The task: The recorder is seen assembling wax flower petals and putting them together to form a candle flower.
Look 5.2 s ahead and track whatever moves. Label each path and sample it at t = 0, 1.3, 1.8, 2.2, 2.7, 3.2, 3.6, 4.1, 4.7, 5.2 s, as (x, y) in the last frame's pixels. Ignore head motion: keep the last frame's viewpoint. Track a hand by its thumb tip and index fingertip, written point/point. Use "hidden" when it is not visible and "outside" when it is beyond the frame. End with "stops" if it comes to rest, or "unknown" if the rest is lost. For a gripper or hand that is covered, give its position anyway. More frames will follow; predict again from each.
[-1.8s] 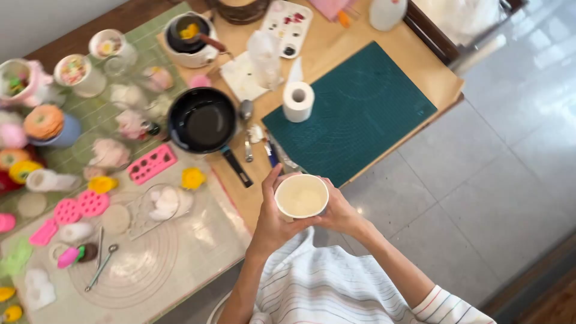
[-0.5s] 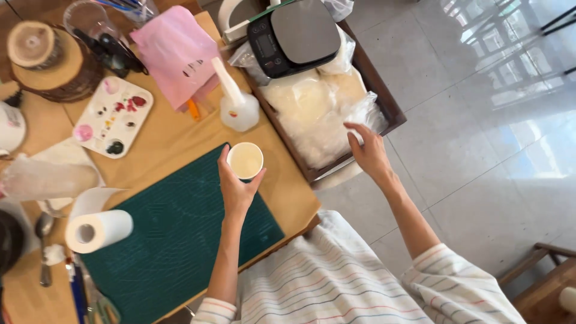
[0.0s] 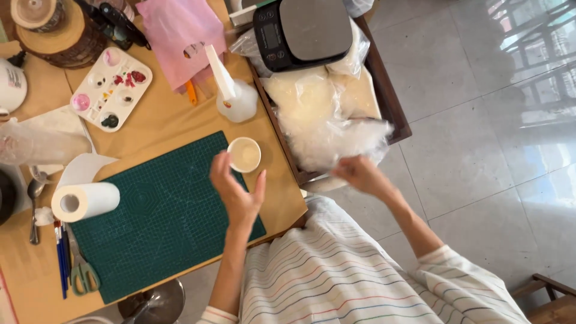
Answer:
white paper cup: (244, 155) (244, 155) (244, 155) (244, 155) (244, 155) (244, 155) (244, 155) (244, 155) (326, 149) (329, 158)
translucent plastic bag of wax: (342, 144) (365, 176) (376, 174) (369, 172) (385, 174) (378, 164) (376, 159) (380, 162) (385, 166) (390, 163)
left hand: (263, 171)/(227, 154) (354, 179)/(348, 174) (360, 180)/(339, 157) (340, 185)/(334, 184) (380, 163)/(379, 162) (331, 158)/(319, 140) (308, 153)/(307, 148) (272, 184)/(235, 172) (355, 160)/(317, 135) (351, 162)/(355, 140)
right hand: (333, 173)/(342, 177) (376, 164)/(367, 154) (381, 163)/(377, 167) (403, 158)/(389, 150) (428, 192)/(420, 193) (394, 149)/(393, 105) (395, 115)/(383, 113) (401, 128)/(392, 106) (397, 121)/(389, 108) (391, 116)/(382, 104)

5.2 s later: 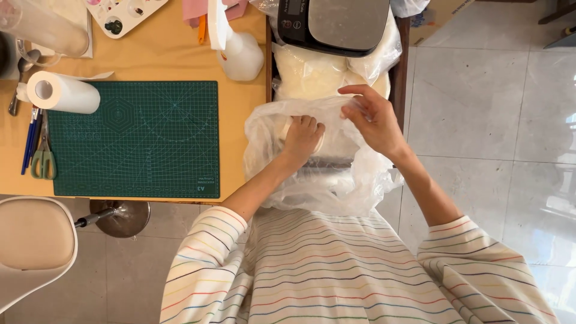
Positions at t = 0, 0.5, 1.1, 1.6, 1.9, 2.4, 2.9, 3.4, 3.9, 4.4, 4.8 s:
white paper cup: (295, 133) (299, 132) (305, 143) (322, 146) (308, 151) (325, 149) (350, 146) (333, 139) (293, 123) (287, 114) (262, 110)
translucent plastic bag of wax: (322, 157) (327, 155) (327, 156) (332, 153) (334, 155) (334, 157) (337, 157) (345, 161) (333, 163) (329, 175) (332, 142)
left hand: (306, 144)/(321, 125) (311, 124)/(324, 122) (320, 156)/(323, 148) (359, 148)/(359, 147) (357, 148)/(356, 146) (364, 138)/(362, 133) (331, 150)/(333, 147) (309, 148)/(310, 149) (272, 140)/(272, 139) (268, 129)/(267, 129) (246, 128)/(244, 131)
right hand: (345, 109)/(342, 91) (343, 106)/(339, 89) (353, 106)/(348, 91) (361, 102)/(358, 86) (366, 104)/(362, 89) (369, 104)/(366, 89) (376, 93)/(369, 85) (372, 95)/(364, 89) (325, 146)/(329, 146) (362, 213)/(346, 190) (301, 151)/(311, 142)

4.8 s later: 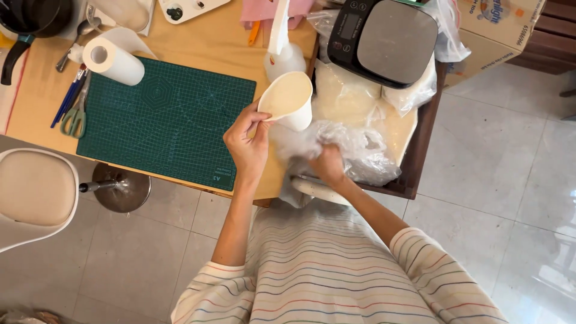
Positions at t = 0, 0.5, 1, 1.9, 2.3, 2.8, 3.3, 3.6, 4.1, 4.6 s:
white paper cup: (288, 101) (301, 116) (283, 120) (75, 79) outside outside outside outside outside outside
translucent plastic bag of wax: (337, 155) (348, 149) (354, 146) stops
left hand: (270, 115)/(267, 117) (281, 125)/(279, 123) (261, 136)/(259, 134) (83, 84)/(49, 62) (90, 11)/outside outside outside outside outside outside
right hand: (306, 157)/(317, 151) (346, 155)/(345, 150) (285, 161)/(291, 105) (96, 108)/(102, 67) (153, 59)/(158, 41) (191, 102)/(193, 98) (198, 109)/(201, 108) (200, 110)/(202, 108) (168, 92)/(169, 89) (172, 103)/(171, 101)

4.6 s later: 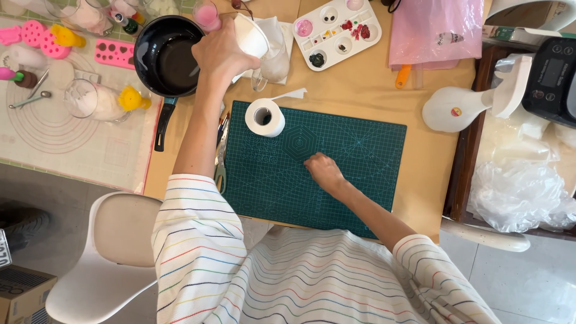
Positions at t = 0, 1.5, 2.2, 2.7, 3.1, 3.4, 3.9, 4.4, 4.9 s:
white paper cup: (249, 38) (239, 57) (236, 46) (238, 43) (235, 39) (229, 39) (227, 44) (212, 62) (189, 45)
left hand: (254, 66)/(231, 26) (254, 80)/(228, 55) (259, 76)/(235, 55) (258, 73)/(233, 49) (258, 67)/(233, 51) (256, 64)/(230, 52) (240, 72)/(207, 13) (236, 72)/(211, 30) (234, 65)/(219, 26)
right hand: (309, 167)/(307, 164) (270, 61)/(273, 63) (252, 47)/(265, 47) (259, 45)/(265, 50) (265, 46)/(267, 42) (266, 51)/(263, 41) (263, 75)/(258, 51) (255, 85)/(253, 62) (253, 72)/(257, 63)

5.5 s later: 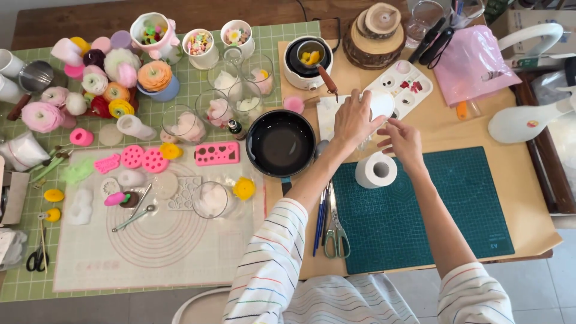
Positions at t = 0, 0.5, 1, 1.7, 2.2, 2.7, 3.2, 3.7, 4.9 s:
white paper cup: (380, 107) (369, 93) (380, 89) (362, 64) (358, 69) (368, 58) stops
small metal melting pot with wooden handle and yellow wax: (310, 54) (310, 54) (310, 54) (310, 54) (310, 54) (309, 58) (326, 28) (319, 49) (313, 53)
left hand: (383, 118)/(368, 93) (377, 108)/(357, 85) (379, 105)/(356, 88) (325, 96)/(319, 97) (331, 84)/(324, 92) (331, 92)/(326, 95) (315, 96)/(312, 96) (306, 96)/(302, 95) (318, 90)/(314, 88)
right hand: (389, 126)/(386, 117) (387, 114)/(383, 111) (379, 97)/(411, 55) (354, 75)/(370, 50) (351, 84)/(369, 50) (330, 77)/(337, 74) (345, 53)/(347, 62) (339, 68)/(343, 78) (335, 77)/(338, 79)

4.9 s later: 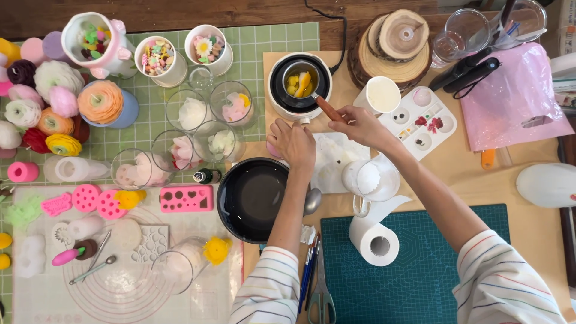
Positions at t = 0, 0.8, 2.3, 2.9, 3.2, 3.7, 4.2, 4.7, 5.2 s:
left hand: (307, 130)/(301, 127) (312, 122)/(299, 125) (307, 138)/(294, 132) (271, 168)/(259, 162) (256, 184)/(243, 178) (169, 281)/(153, 280) outside (100, 315)/(97, 305) (146, 294)/(148, 286)
right hand: (330, 124)/(335, 117) (330, 124)/(334, 121) (325, 126)/(331, 113) (325, 136)/(332, 111) (324, 145)/(335, 113) (338, 176)/(351, 138) (292, 321)/(284, 305) (219, 321)/(222, 305) (225, 269)/(237, 250)

